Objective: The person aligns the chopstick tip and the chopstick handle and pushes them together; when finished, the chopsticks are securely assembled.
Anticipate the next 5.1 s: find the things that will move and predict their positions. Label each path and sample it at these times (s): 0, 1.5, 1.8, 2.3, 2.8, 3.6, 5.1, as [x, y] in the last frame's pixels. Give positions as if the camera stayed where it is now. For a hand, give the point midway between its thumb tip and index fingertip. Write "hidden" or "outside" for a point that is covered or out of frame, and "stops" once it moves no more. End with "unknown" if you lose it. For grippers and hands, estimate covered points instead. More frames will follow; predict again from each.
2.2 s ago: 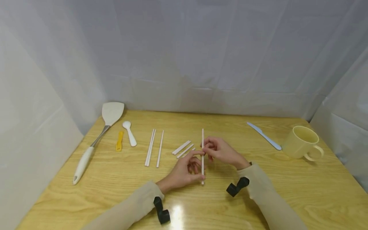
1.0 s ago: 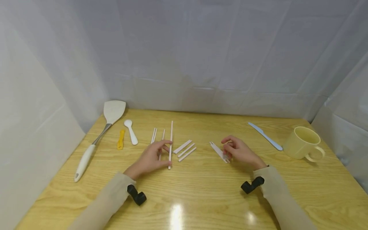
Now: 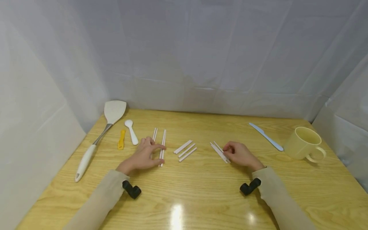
white chopstick handle: [186, 150] [188, 149] [189, 148] [193, 144] [197, 144] [207, 157] [207, 158]
white chopstick tip: [220, 149] [222, 148] [222, 147] [223, 146] [225, 141] [215, 132] [213, 135]
left hand: [162, 153] [177, 154] [176, 153] [180, 149] [188, 153] [201, 164] [202, 164]
right hand: [218, 151] [220, 151] [220, 150] [220, 147] [220, 147] [205, 135] [204, 139]

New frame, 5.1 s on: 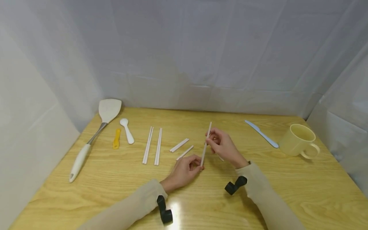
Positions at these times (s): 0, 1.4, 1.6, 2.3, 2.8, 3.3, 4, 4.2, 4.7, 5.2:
white chopstick handle: [203, 157] [173, 156] [170, 155] [168, 152] [166, 150] [168, 152] hidden hidden hidden hidden
white chopstick handle: [179, 144] [179, 144] [179, 144] [179, 144] [179, 144] [180, 143] [185, 146] [189, 147] [190, 147] [192, 149]
white chopstick handle: [185, 153] [185, 153] [185, 153] [185, 153] [185, 153] [185, 153] [188, 149] [191, 149] [192, 150] [194, 153]
white chopstick handle: [181, 146] [181, 146] [181, 146] [181, 146] [181, 146] [181, 146] [186, 147] [190, 148] [191, 149] [197, 148]
white chopstick tip: [209, 133] [170, 131] [170, 129] [184, 141] [172, 134] [169, 136] stops
left hand: [198, 162] [169, 143] [168, 142] [169, 149] [166, 146] [169, 147] [181, 150] [185, 151] [181, 151] [183, 153]
right hand: [200, 137] [215, 144] [216, 144] [219, 144] [218, 144] [217, 144] [216, 146] [216, 149] [214, 151] [214, 152]

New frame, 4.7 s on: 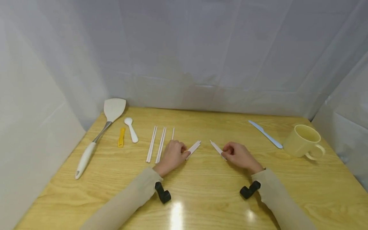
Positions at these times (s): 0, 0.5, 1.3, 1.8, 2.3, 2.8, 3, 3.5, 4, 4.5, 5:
white chopstick handle: [193, 146] [194, 148] [195, 146] [197, 145] [201, 152] [203, 154] [204, 154] [205, 155] [206, 156] [207, 162] [201, 158]
white chopstick tip: [218, 148] [218, 148] [220, 143] [219, 133] [216, 129] [216, 130] [216, 130] [214, 131] [214, 130] [207, 135] [202, 131]
left hand: [184, 150] [186, 152] [186, 149] [191, 151] [196, 155] [198, 157] [198, 158] [199, 159] [201, 160] [203, 156] [199, 152]
right hand: [217, 151] [217, 152] [217, 146] [211, 138] [208, 132] [207, 133] [207, 134] [207, 136] [206, 136] [202, 139] [203, 138]

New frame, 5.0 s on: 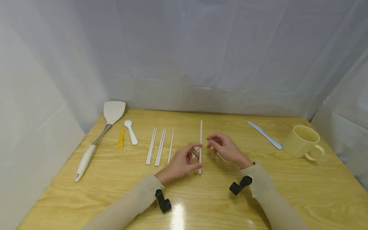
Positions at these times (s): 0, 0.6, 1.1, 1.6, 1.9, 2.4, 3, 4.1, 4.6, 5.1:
white chopstick handle: [201, 160] [179, 156] [174, 155] [171, 156] stops
white chopstick handle: [196, 155] [196, 155] [196, 155] [196, 155] [196, 155] [196, 155] [197, 154] [205, 153] [207, 156] [204, 158]
white chopstick tip: [201, 133] [181, 131] [176, 138] [174, 139] stops
white chopstick tip: [218, 151] [218, 151] [218, 151] [218, 151] [216, 148] [216, 148] [216, 149] [215, 140] [220, 134] [221, 135]
left hand: [198, 154] [178, 149] [172, 153] [170, 155] [168, 154] [174, 152] [188, 160] [193, 155] [197, 161] [198, 164]
right hand: [203, 140] [213, 145] [214, 146] [213, 151] [214, 152] [214, 152] [214, 153] [213, 147] [214, 141] [209, 138]

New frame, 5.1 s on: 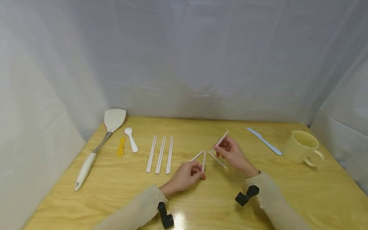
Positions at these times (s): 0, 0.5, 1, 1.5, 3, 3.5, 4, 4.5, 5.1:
white chopstick handle: [204, 164] [204, 164] [205, 165] [205, 166] [190, 163] [183, 163] [179, 163] stops
white chopstick tip: [220, 141] [215, 137] [214, 139] [211, 141] [191, 138] [182, 145] stops
white chopstick tip: [217, 160] [217, 160] [217, 160] [217, 160] [217, 160] [217, 160] [216, 157] [218, 155] [222, 151]
left hand: [198, 171] [199, 171] [199, 171] [199, 173] [187, 162] [180, 163] [177, 163] [180, 156] [188, 159]
right hand: [209, 144] [205, 142] [206, 145] [204, 148] [213, 151] [214, 153] [212, 159] [214, 157] [217, 153]

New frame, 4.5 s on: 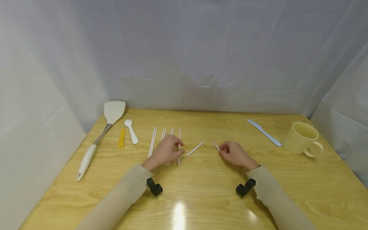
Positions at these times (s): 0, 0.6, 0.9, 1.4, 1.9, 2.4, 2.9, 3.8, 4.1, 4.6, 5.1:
white chopstick handle: [195, 149] [196, 148] [196, 148] [202, 146] [208, 150] [209, 156] [209, 156] [209, 157] [209, 157] [209, 158] [210, 165]
white chopstick tip: [218, 148] [221, 144] [223, 142] [221, 140] [224, 130] [220, 130] [216, 132] [215, 133] [214, 133] [214, 134] [211, 137]
left hand: [179, 148] [188, 152] [188, 151] [192, 150] [201, 153] [204, 158] [204, 160] [204, 160] [204, 161] [204, 161] [206, 158]
right hand: [214, 149] [216, 145] [217, 144] [214, 141] [215, 132] [212, 132] [207, 135] [207, 136] [207, 138] [206, 140] [204, 141]

